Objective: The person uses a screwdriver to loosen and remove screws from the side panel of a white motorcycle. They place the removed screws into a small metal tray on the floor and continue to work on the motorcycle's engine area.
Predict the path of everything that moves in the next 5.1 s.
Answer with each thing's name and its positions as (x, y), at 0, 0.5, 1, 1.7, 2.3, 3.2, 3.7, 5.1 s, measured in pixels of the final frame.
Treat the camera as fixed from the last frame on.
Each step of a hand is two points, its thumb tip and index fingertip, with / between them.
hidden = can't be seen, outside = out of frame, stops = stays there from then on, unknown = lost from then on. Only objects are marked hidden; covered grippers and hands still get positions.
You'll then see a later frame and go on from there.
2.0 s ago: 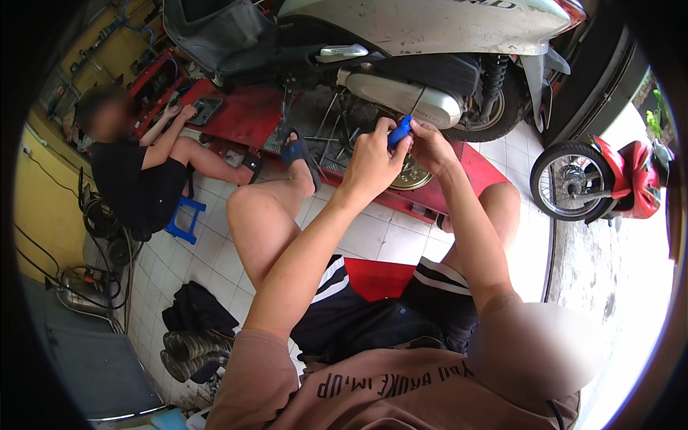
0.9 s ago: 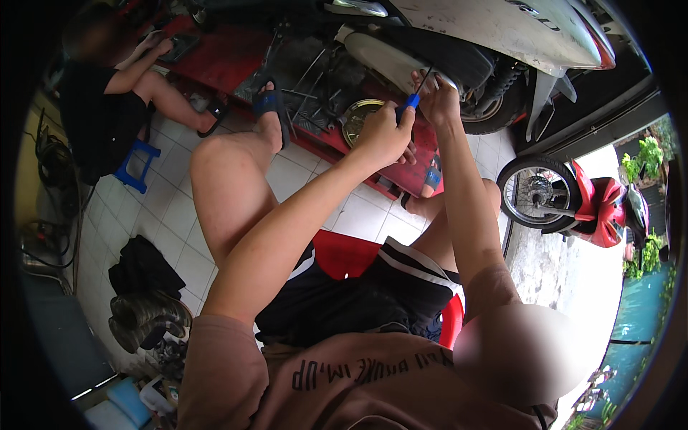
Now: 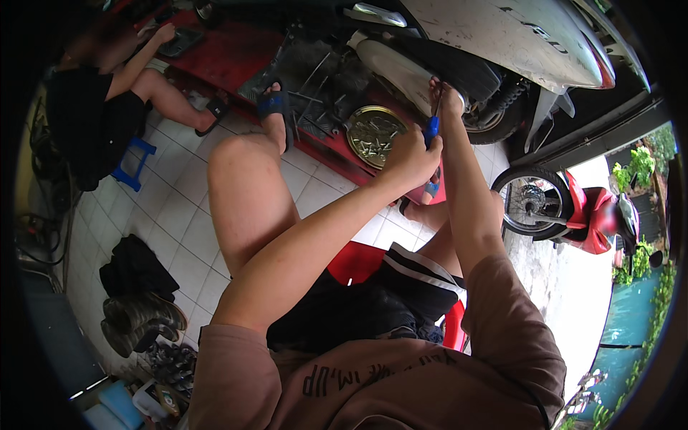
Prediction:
blue-handled screwdriver: (433, 123) (436, 127) (435, 127) (426, 124) (425, 129) (422, 120) (411, 164) (464, 163)
left hand: (442, 140)/(427, 140) (436, 166)/(426, 146) (437, 166)/(424, 145) (426, 150)/(414, 144) (420, 150)/(413, 157) (409, 131)/(410, 156) (425, 179)/(416, 193) (463, 193)/(457, 183)
right hand: (443, 82)/(439, 79) (445, 79)/(445, 79) (445, 79)/(443, 79) (442, 75)/(444, 78) (440, 77)/(445, 80) (438, 75)/(443, 80) (397, 119)/(397, 124) (467, 127)/(466, 122)

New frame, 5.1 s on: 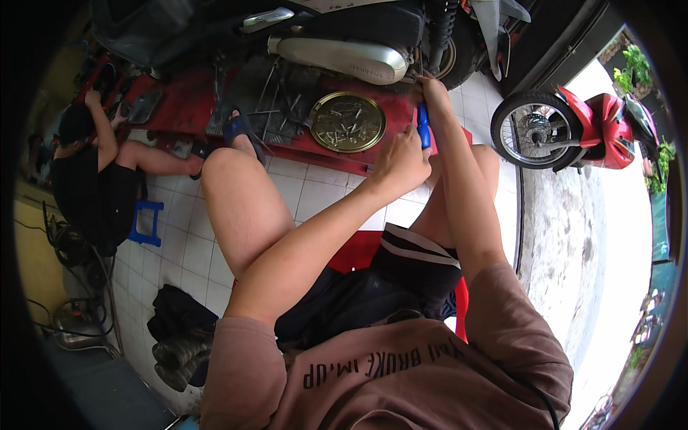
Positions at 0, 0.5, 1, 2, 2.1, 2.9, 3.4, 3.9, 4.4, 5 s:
blue-handled screwdriver: (423, 116) (419, 113) (400, 102) (409, 108) (408, 107) (403, 104) (402, 105) (398, 99) (406, 100) (407, 100)
left hand: (426, 149)/(416, 141) (420, 140)/(409, 137) (386, 119)/(393, 128) (411, 119)/(395, 123) (409, 119)/(395, 122) (394, 116)/(404, 130) (392, 114)/(399, 124) (383, 110)/(396, 118) (410, 124)/(396, 110) (402, 109)/(396, 115)
right hand: (417, 78)/(414, 73) (417, 75)/(411, 75) (405, 94)/(388, 94) (412, 98)/(402, 105) (411, 96)/(400, 105) (410, 95)/(397, 100) (411, 96)/(395, 99) (406, 101)/(395, 101) (409, 100)/(395, 104) (415, 93)/(399, 97)

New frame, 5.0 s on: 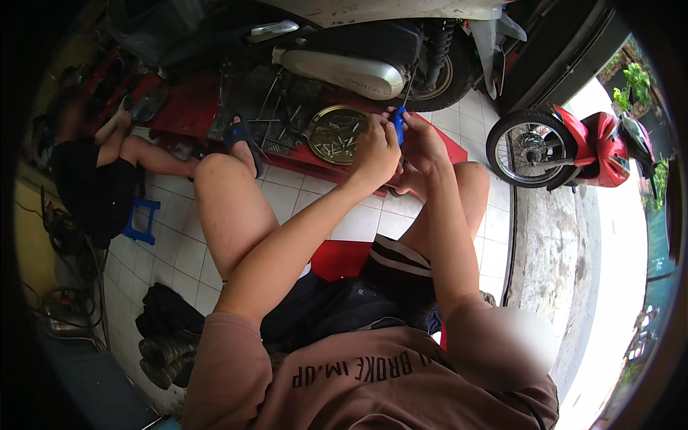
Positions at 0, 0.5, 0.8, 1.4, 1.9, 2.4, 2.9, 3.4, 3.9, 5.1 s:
left hand: (394, 124)/(389, 129) (398, 125)/(396, 131) (389, 133)/(381, 124) (393, 121)/(393, 130) (401, 135)/(392, 125) (405, 136)/(395, 127) (401, 137)/(391, 124) (392, 114)/(395, 125) (410, 142)/(403, 145) (402, 138)/(408, 150)
right hand: (408, 109)/(393, 112) (413, 106)/(394, 109) (391, 109)/(386, 117) (401, 104)/(390, 115) (408, 107)/(396, 111) (409, 109)/(394, 118) (405, 110)/(396, 122) (419, 78)/(413, 82) (423, 66)/(420, 62) (421, 64)/(419, 62)

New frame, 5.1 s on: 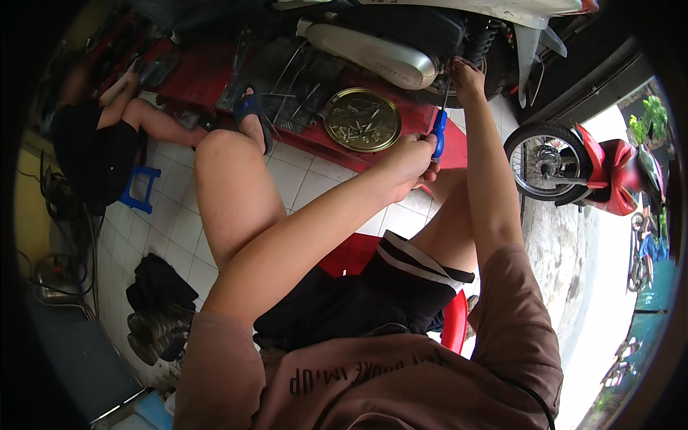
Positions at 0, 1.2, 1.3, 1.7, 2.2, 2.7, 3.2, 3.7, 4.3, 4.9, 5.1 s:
blue-handled screwdriver: (442, 119) (446, 116) (443, 115) (437, 115) (428, 110) (436, 117) (436, 131) (410, 148) (448, 98) stops
left hand: (432, 134)/(436, 149) (444, 132)/(449, 145) (436, 130)/(444, 140) (430, 134)/(440, 142) (429, 129)/(432, 142) (423, 128)/(431, 150) (449, 152)/(445, 168) (426, 152)/(429, 172) (446, 138)/(431, 121) (447, 137)/(434, 124) (447, 136)/(434, 126)
right hand: (453, 59)/(452, 56) (455, 62)/(456, 59) (454, 60)/(454, 58) (453, 61)/(451, 58) (453, 61)/(446, 61) (451, 58)/(448, 60) (435, 72)/(436, 74) (390, 97)/(392, 96) (464, 58)/(453, 59) (451, 55)/(440, 54) (451, 55)/(440, 55)

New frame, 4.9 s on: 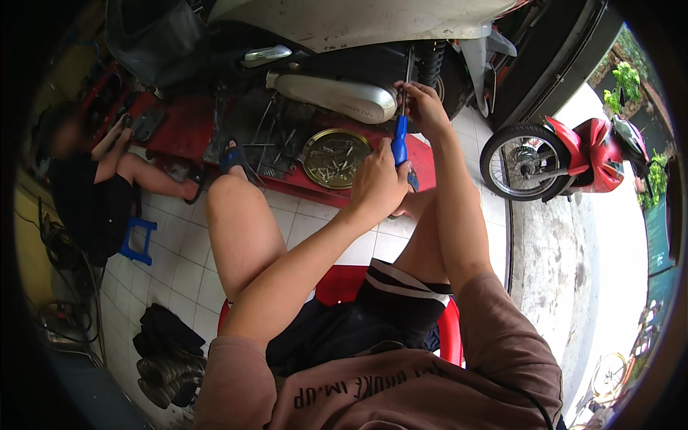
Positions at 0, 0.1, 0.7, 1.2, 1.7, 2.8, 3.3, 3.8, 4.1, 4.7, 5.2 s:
blue-handled screwdriver: (402, 125) (402, 124) (396, 103) (387, 99) (385, 99) (390, 101) stops
left hand: (407, 162)/(394, 153) (407, 161)/(394, 155) (395, 126)/(389, 133) (375, 110)/(398, 128) (384, 122)/(372, 133) (396, 122)/(372, 130) (393, 114)/(370, 125) (379, 108)/(387, 137) (400, 122)/(377, 131) (378, 106)/(381, 137) (395, 120)/(383, 143)
right hand: (404, 84)/(394, 86) (404, 84)/(395, 86) (405, 84)/(390, 85) (399, 91)/(389, 96) (397, 98)/(379, 93) (400, 94)/(380, 94) (398, 98)/(380, 92) (404, 97)/(384, 85) (405, 90)/(384, 88) (404, 89)/(384, 87) (406, 89)/(386, 93)

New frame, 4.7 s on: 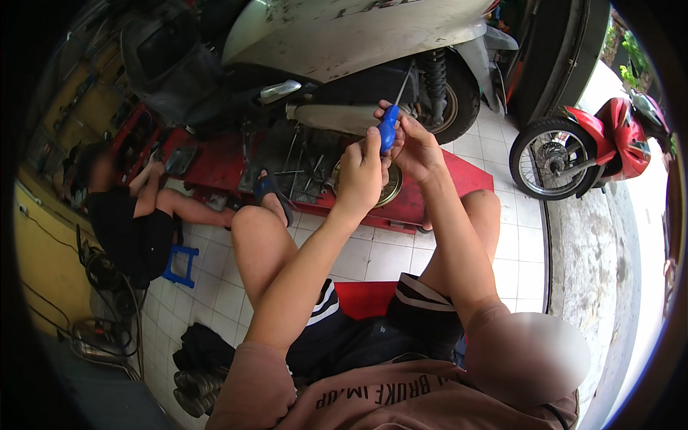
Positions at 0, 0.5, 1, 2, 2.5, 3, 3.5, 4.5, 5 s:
blue-handled screwdriver: (391, 116) (397, 118) (400, 122) (401, 123) (397, 120) (399, 128) (395, 126) (390, 125) (406, 134)
left hand: (380, 128)/(390, 156) (399, 139)/(393, 162) (386, 131)/(393, 165) (404, 142)/(393, 162) (397, 136)/(389, 155) (401, 142)/(387, 158) (401, 145)/(387, 158) (400, 154)/(386, 135) (419, 156)/(406, 141)
right hand: (407, 107)/(388, 108) (409, 107)/(392, 113) (408, 113)/(394, 116) (417, 109)/(395, 109) (417, 114)/(394, 111) (411, 116)/(394, 114) (408, 110)/(391, 112) (414, 80)/(417, 84) (423, 63)/(434, 53)

